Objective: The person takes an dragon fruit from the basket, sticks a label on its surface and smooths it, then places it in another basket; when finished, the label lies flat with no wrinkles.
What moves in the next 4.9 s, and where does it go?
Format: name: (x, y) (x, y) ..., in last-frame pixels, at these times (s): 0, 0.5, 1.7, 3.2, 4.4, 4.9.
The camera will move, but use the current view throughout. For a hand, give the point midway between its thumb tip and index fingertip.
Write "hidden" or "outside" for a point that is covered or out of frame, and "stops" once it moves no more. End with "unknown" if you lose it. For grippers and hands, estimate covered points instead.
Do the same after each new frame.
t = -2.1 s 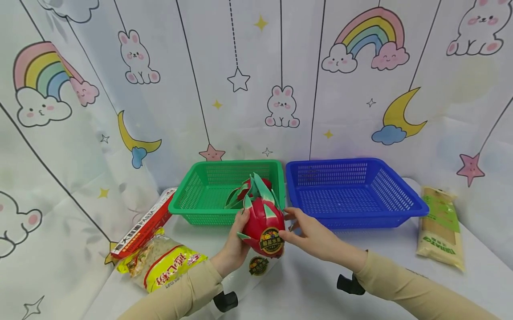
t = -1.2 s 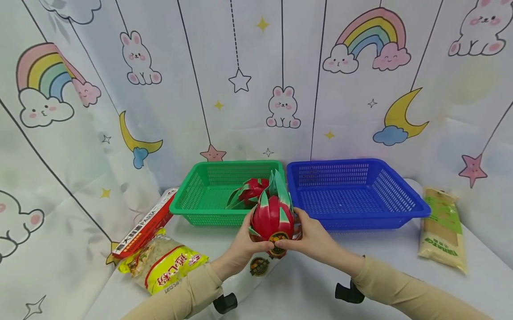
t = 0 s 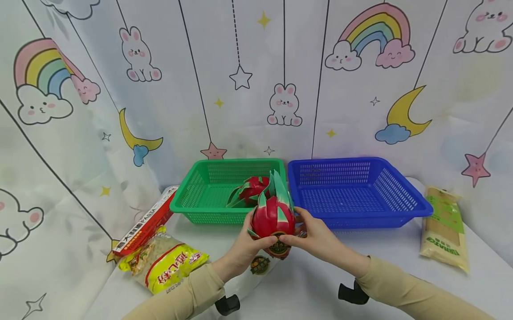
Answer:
red dragon fruit: (273, 220) (273, 220) (276, 226) (279, 229) (283, 230) (282, 224)
left hand: (269, 219) (268, 219) (272, 230) stops
right hand: (287, 222) (287, 222) (290, 234) (294, 237) (295, 225) (292, 221)

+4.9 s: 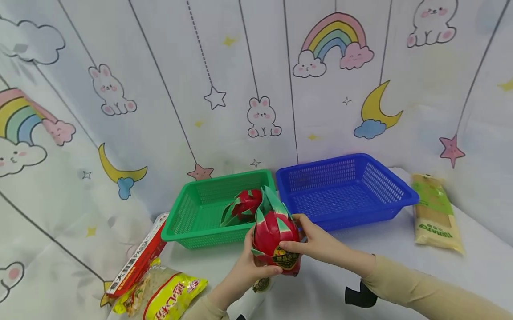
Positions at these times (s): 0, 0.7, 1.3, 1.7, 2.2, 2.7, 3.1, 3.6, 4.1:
red dragon fruit: (277, 236) (286, 229) (299, 209) (306, 195) (311, 186) (308, 186) (307, 190) (309, 193) (307, 197)
left hand: (271, 242) (283, 237) (292, 230) (302, 231) (303, 223) stops
right hand: (286, 232) (293, 225) (303, 203) (311, 188) (315, 178) (309, 180) (308, 184) (306, 189) (303, 194)

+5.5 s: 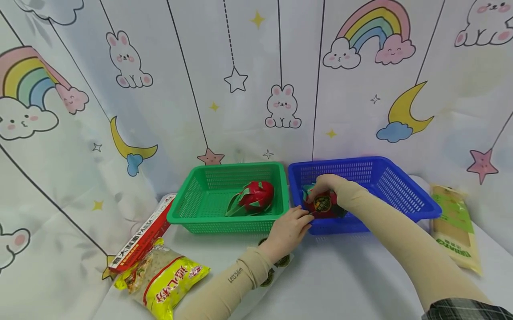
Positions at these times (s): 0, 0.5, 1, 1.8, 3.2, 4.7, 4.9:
left hand: (315, 222) (315, 222) (315, 222) (315, 223) (309, 221) (220, 205) (218, 202)
right hand: (315, 195) (314, 194) (312, 194) (317, 188) (331, 220) (276, 218) (273, 219)

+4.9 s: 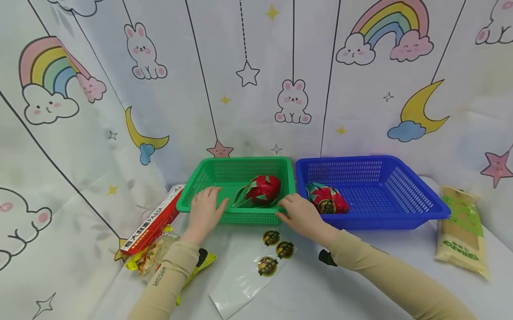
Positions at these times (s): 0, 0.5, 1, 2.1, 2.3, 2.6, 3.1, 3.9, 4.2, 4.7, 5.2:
red dragon fruit: (263, 189) (263, 189) (263, 189) (265, 189) (265, 190) (267, 188) (267, 187) (264, 184) (264, 178) (262, 174) (261, 173)
left hand: (226, 194) (237, 184) (255, 174) (274, 172) (277, 176) (280, 185) (278, 190) (274, 184) (274, 178) (273, 174) (271, 173)

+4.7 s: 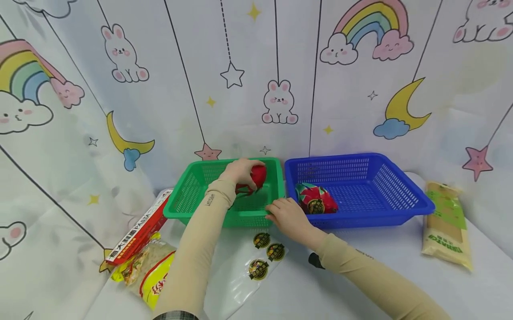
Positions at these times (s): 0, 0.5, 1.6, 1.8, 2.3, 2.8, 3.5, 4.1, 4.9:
red dragon fruit: (251, 176) (249, 175) (250, 179) (252, 181) (250, 189) (250, 198) (258, 218) (264, 240) (284, 262)
left hand: (262, 176) (260, 175) (260, 180) (262, 183) (260, 190) (259, 200) (268, 224) (275, 250) (294, 278)
right hand: (267, 215) (267, 215) (267, 214) (267, 214) (268, 213) (268, 213) (272, 212) (273, 214) (297, 246)

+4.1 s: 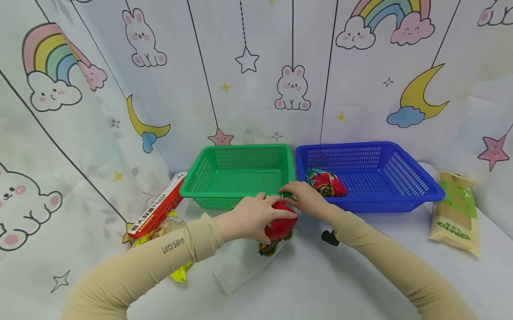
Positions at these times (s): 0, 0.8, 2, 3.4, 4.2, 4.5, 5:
red dragon fruit: (275, 220) (294, 239) (311, 255) (304, 256) stops
white sheet of round labels: (250, 257) (250, 257) (250, 257) (250, 257) (260, 233) (268, 217) (270, 209)
left hand: (285, 230) (302, 256) (323, 274) (270, 223) (260, 229) (268, 223) (277, 216)
right hand: (283, 198) (306, 228) (319, 256) (322, 258) (319, 242) (313, 233) (299, 218)

